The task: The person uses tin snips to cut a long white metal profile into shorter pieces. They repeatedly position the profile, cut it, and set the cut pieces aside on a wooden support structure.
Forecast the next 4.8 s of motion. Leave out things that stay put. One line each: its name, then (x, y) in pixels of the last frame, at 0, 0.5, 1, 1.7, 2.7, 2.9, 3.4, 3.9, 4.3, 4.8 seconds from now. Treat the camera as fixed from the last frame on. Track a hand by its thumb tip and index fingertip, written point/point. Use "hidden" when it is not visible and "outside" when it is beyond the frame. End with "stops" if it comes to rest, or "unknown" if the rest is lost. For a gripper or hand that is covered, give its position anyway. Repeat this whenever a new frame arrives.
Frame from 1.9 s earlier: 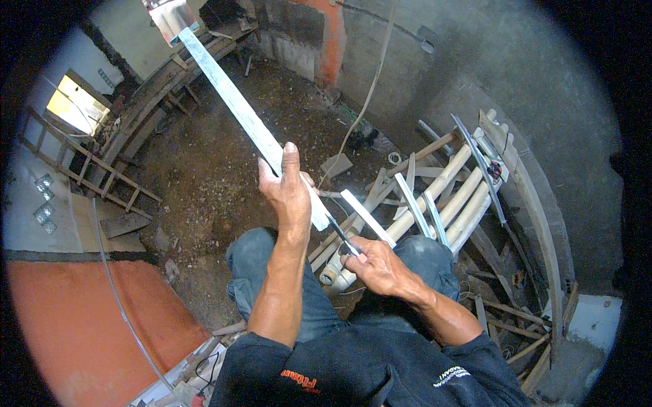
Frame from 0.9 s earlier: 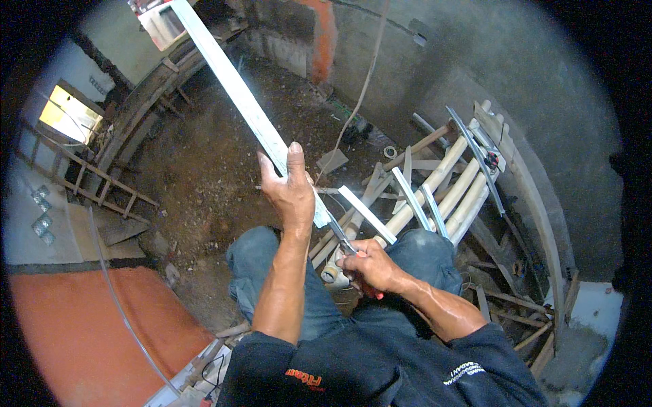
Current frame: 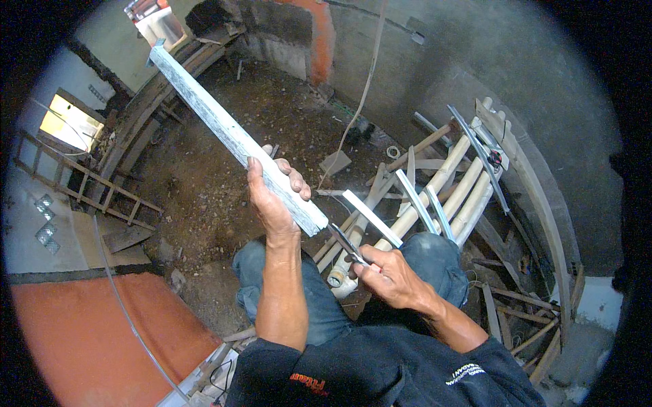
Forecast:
long white metal profile: (239, 141) (241, 138) (239, 146) (241, 143) (259, 144) (257, 140) (254, 144) (255, 136) (261, 130) (322, 123)
red-handled tin snips: (357, 256) (362, 259) (362, 256) (362, 256) (359, 268) (358, 263) (358, 263) (359, 266) (360, 264) (376, 255)
left hand: (247, 162)/(270, 149) (251, 167)/(275, 151) (250, 170)/(272, 155) (256, 169)/(278, 156) (262, 167)/(288, 158) (263, 167)/(291, 157) (259, 170)/(289, 156) (261, 167)/(294, 155) (267, 166)/(301, 152) (322, 166)/(331, 168)
right hand: (355, 269)/(359, 270) (351, 263)/(356, 264) (350, 258)/(358, 263) (343, 262)/(355, 266) (356, 281)/(358, 282) (352, 276)/(354, 279) (352, 275)/(354, 282) (353, 278)/(357, 285) (353, 275)/(356, 284) (375, 267)/(389, 276)

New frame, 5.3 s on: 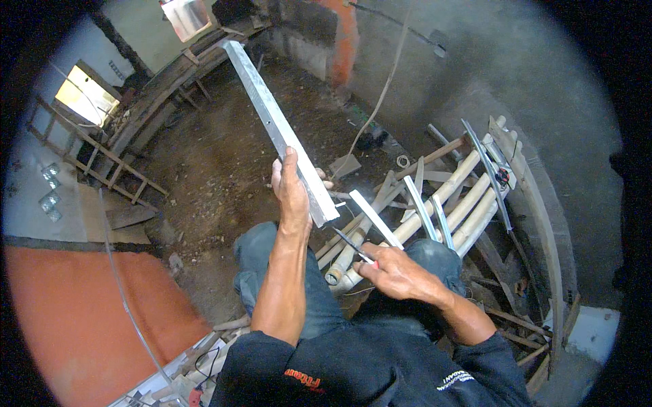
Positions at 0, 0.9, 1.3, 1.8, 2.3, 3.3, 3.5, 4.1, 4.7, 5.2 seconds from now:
long white metal profile: (280, 130) (283, 125) (282, 125) (282, 124) (302, 112) (301, 122) (301, 123) (303, 120) (318, 117) (314, 122)
red-handled tin snips: (367, 258) (365, 247) (367, 246) (367, 245) (363, 251) (365, 259) (365, 253) (365, 250) (368, 256) (376, 269)
left hand: (289, 148)/(300, 154) (305, 151)/(301, 152) (306, 151)/(303, 153) (309, 151)/(304, 153) (327, 150)/(311, 148) (321, 145)/(312, 153) (322, 146)/(315, 152) (324, 146)/(317, 152) (337, 147)/(325, 151) (319, 139)/(332, 144)
right hand: (359, 265)/(365, 262) (358, 251)/(362, 258) (359, 251)/(363, 255) (358, 250)/(360, 254) (354, 251)/(361, 265) (358, 268)/(365, 274) (357, 257)/(363, 264) (357, 256)/(364, 265) (358, 261)/(362, 276) (369, 276)/(370, 288)

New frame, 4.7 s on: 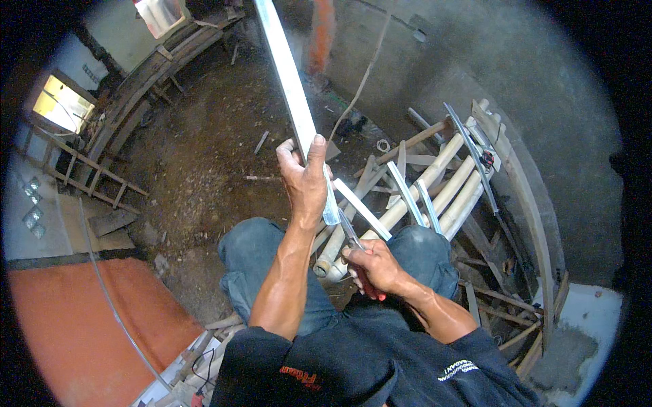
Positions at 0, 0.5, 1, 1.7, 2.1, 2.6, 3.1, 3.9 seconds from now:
long white metal profile: (298, 106) (294, 112) (303, 101) (348, 97) (279, 133) (307, 147) (306, 150) (289, 158)
red-handled tin snips: (358, 248) (367, 261) (357, 256) (384, 234) (404, 222) (374, 228) (365, 224) (372, 269)
left hand: (319, 137)/(307, 141) (300, 130)/(313, 134) (321, 143)/(325, 138) (353, 163)/(347, 162) (282, 141)/(297, 134) (295, 157)/(321, 152) (298, 155)/(322, 157) (283, 156)/(307, 160)
right hand: (348, 254)/(353, 269) (360, 270)/(362, 281) (348, 257)/(355, 273) (368, 235)/(386, 249) (380, 233)/(382, 233) (336, 248)/(360, 211) (343, 236)/(363, 212) (365, 277)/(370, 281)

